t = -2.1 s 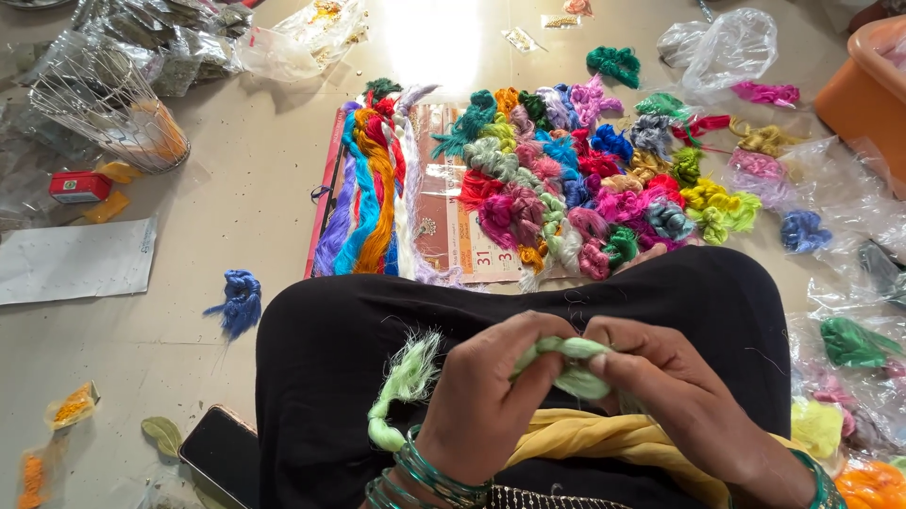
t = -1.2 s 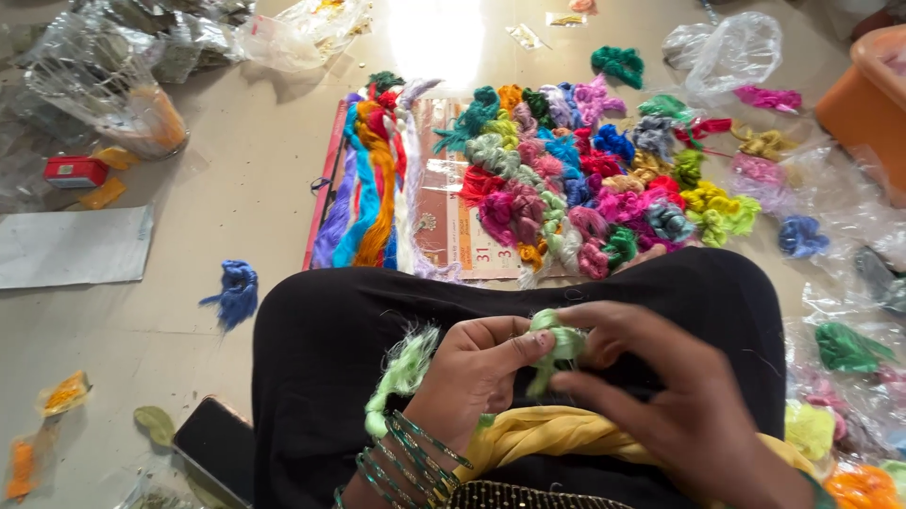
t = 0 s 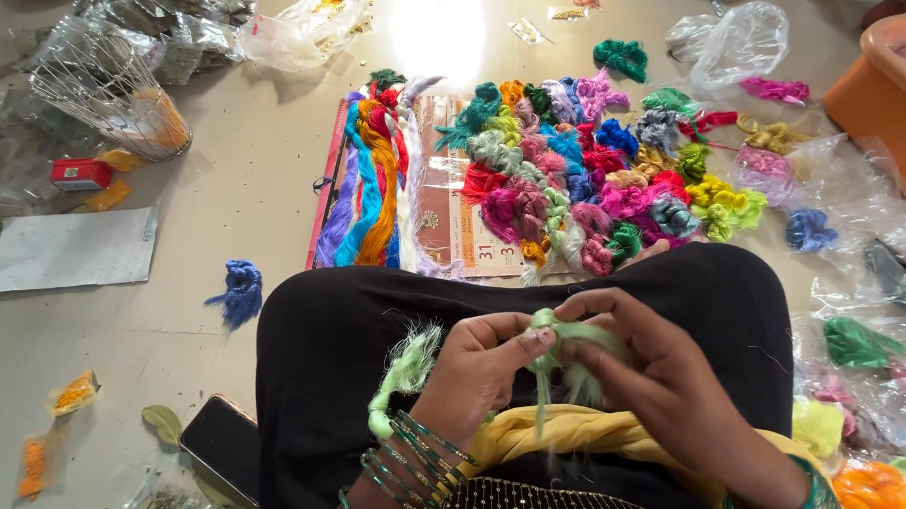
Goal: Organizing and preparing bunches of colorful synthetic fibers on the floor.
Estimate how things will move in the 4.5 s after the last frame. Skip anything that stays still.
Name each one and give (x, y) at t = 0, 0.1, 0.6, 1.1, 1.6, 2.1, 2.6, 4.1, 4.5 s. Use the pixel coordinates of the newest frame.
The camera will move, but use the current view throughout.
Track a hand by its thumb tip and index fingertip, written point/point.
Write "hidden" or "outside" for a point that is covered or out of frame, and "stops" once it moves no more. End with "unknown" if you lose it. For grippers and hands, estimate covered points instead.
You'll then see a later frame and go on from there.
left hand: (542, 332)/(557, 336) (539, 329)/(553, 331) (535, 329)/(550, 324) (539, 328)/(554, 325) (540, 329)/(556, 321) (537, 324)/(559, 321) (541, 328)/(560, 324) (533, 326)/(549, 321) (525, 317)/(539, 317)
right hand: (577, 358)/(567, 322) (592, 345)/(575, 315) (605, 346)/(578, 321) (569, 352)/(571, 313) (561, 351)/(577, 310) (581, 357)/(596, 320) (592, 349)/(604, 318) (604, 349)/(591, 276) (573, 355)/(563, 302)

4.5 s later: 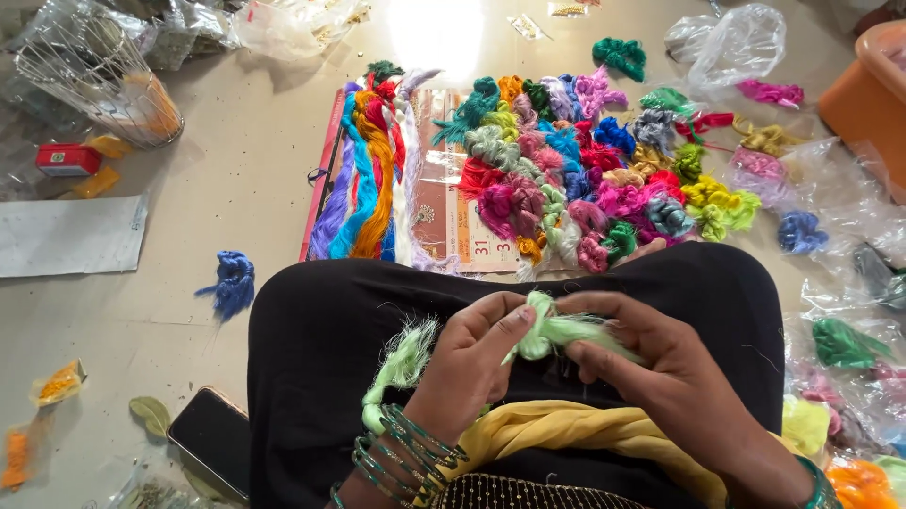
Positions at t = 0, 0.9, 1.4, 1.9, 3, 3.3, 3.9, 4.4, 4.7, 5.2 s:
pale green fiber bunch: (544, 329) (568, 339) (560, 374) (566, 374) (505, 319) (493, 319) (565, 386) (563, 383) (570, 389) (576, 344)
left hand: (527, 314)/(541, 315) (498, 301)/(509, 325) (551, 378)/(557, 389) (554, 383)/(558, 392) (395, 358)/(394, 385) (417, 302)/(447, 314) (580, 395)/(582, 415) (562, 403)/(570, 402) (542, 378)/(546, 365) (586, 401)/(583, 393)
right hand: (576, 353)/(565, 300) (666, 335)/(645, 316) (640, 332)/(620, 300) (581, 394)/(560, 385) unknown

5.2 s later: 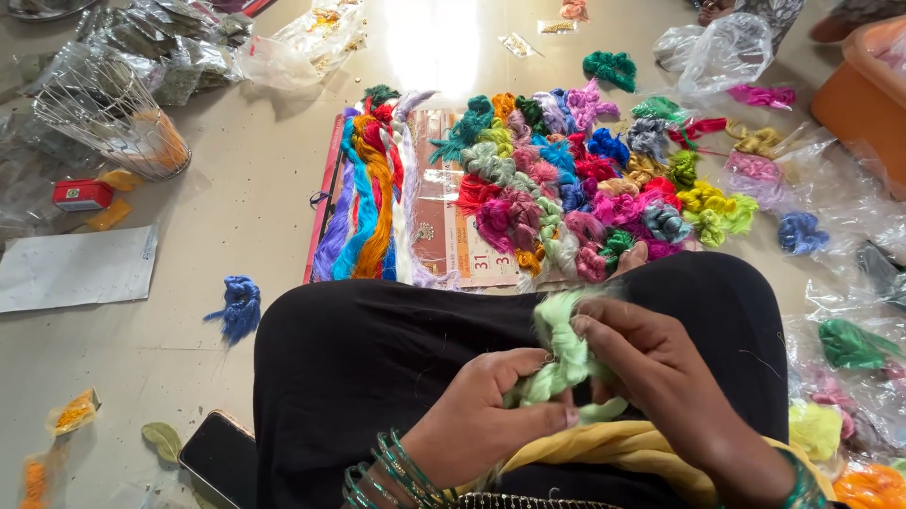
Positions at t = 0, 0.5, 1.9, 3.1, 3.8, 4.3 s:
pale green fiber bunch: (563, 356) (552, 340) (578, 394) (576, 368) (541, 366) (538, 360)
left hand: (573, 414)/(570, 406) (558, 390)/(548, 357) (581, 427)/(583, 439) (542, 367)/(546, 339) (517, 340)/(543, 332) (514, 337)/(522, 324)
right hand: (593, 321)/(563, 326) (620, 303)/(579, 292) (597, 350)/(558, 331) (574, 399)/(550, 334) (565, 393)/(544, 319) (591, 372)/(580, 338)

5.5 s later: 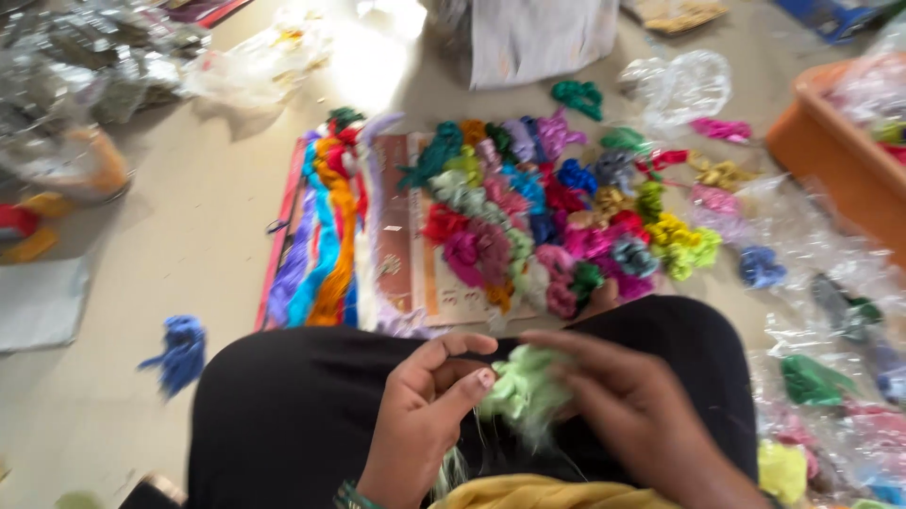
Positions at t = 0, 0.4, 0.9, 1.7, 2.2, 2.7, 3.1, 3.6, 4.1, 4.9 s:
pale green fiber bunch: (524, 385) (568, 349) (747, 247) hidden hidden hidden hidden hidden (707, 293) (707, 293)
long orange fiber bunch: (341, 233) (341, 233) (341, 233) (341, 233) (341, 233) (338, 230) (333, 199) (339, 179) (374, 180) (253, 157)
left hand: (484, 375)/(489, 346) (543, 327)/(554, 304) (332, 187)/(337, 184) (248, 231)/(252, 221) (316, 210)/(324, 202) (353, 199)/(367, 196) (354, 204)/(366, 201) (350, 198)/(374, 204) (364, 171)/(381, 170) outside/(0, 29)
right hand: (561, 384)/(540, 342) (624, 321)/(616, 300) (752, 254)/(747, 239) (496, 239)/(473, 227) (384, 203)/(377, 199) (319, 177)/(313, 162) (347, 136)/(344, 134) (377, 185)/(357, 162) (417, 234)/(407, 213) (452, 231)/(464, 259)

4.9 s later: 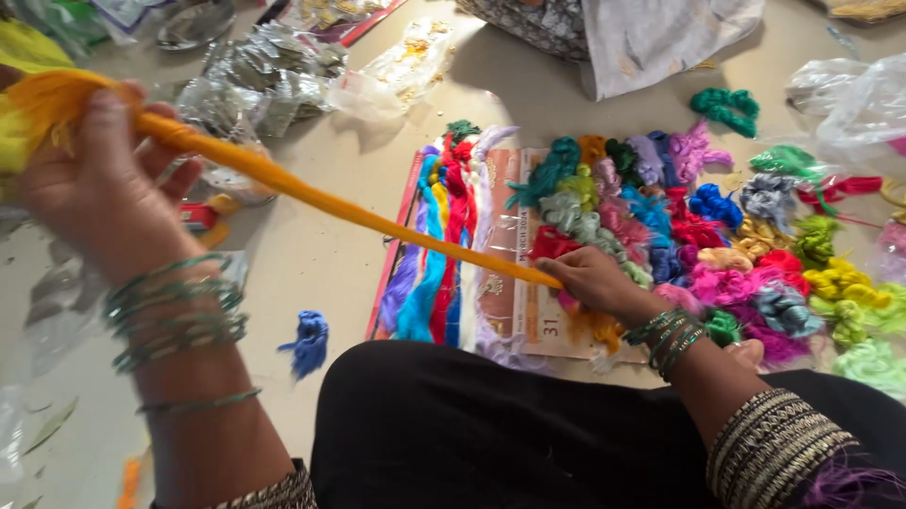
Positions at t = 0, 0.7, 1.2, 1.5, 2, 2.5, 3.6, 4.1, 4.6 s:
long orange fiber bunch: (333, 205) (508, 238) (558, 217) (559, 223) (654, 275) (622, 195) (509, 286) (508, 307) (540, 227)
left hand: (122, 95)/(139, 93) (462, 73)/(459, 70) outside outside/(481, 6) (611, 114)/(600, 98) outside (524, 117)/(524, 90) (448, 218)/(434, 135) (550, 240)/(556, 240)
right hand: (540, 262)/(550, 291) (591, 237)/(592, 234) (598, 232)/(601, 227) (616, 219)/(611, 217) (691, 128)/(616, 129) (635, 171)/(569, 240) (502, 165)/(494, 142) (515, 109)/(511, 113) (630, 44)/(606, 28)

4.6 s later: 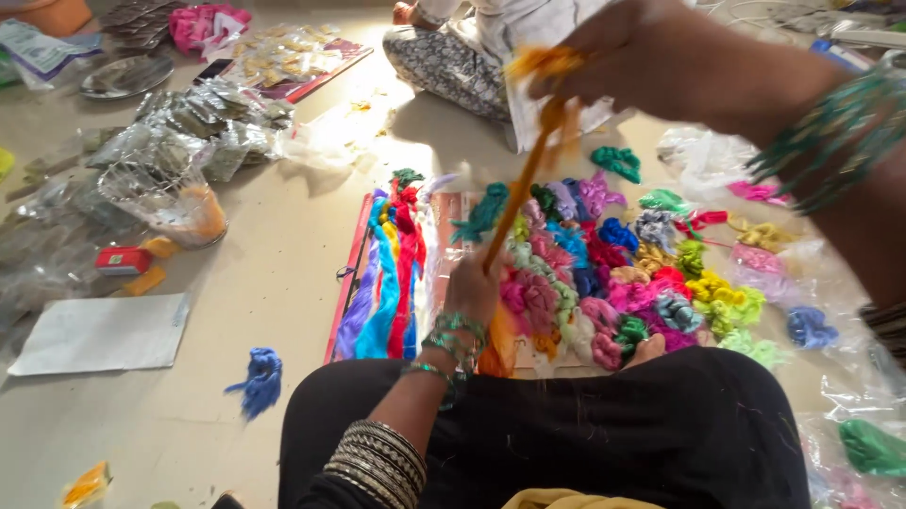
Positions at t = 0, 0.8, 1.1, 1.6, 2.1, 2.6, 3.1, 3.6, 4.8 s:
long orange fiber bunch: (512, 212) (585, 234) (566, 229) (561, 249) (562, 216) (571, 247) (592, 250) (588, 256) (557, 263)
left hand: (502, 253)/(506, 254) (580, 250)/(561, 157) (585, 213)/(602, 203) (576, 230)/(568, 238) (562, 251)/(564, 256) (521, 358)/(527, 350) (479, 240)/(475, 164) (594, 184)/(591, 168) (555, 210)/(524, 115)
right hand: (564, 90)/(546, 82) (584, 129)/(589, 123) (609, 135)/(603, 154) (587, 204)/(545, 154) (594, 148)/(592, 151) (603, 125)/(615, 114) (568, 174)/(590, 156) (547, 179)/(557, 170) (546, 183)/(570, 173)

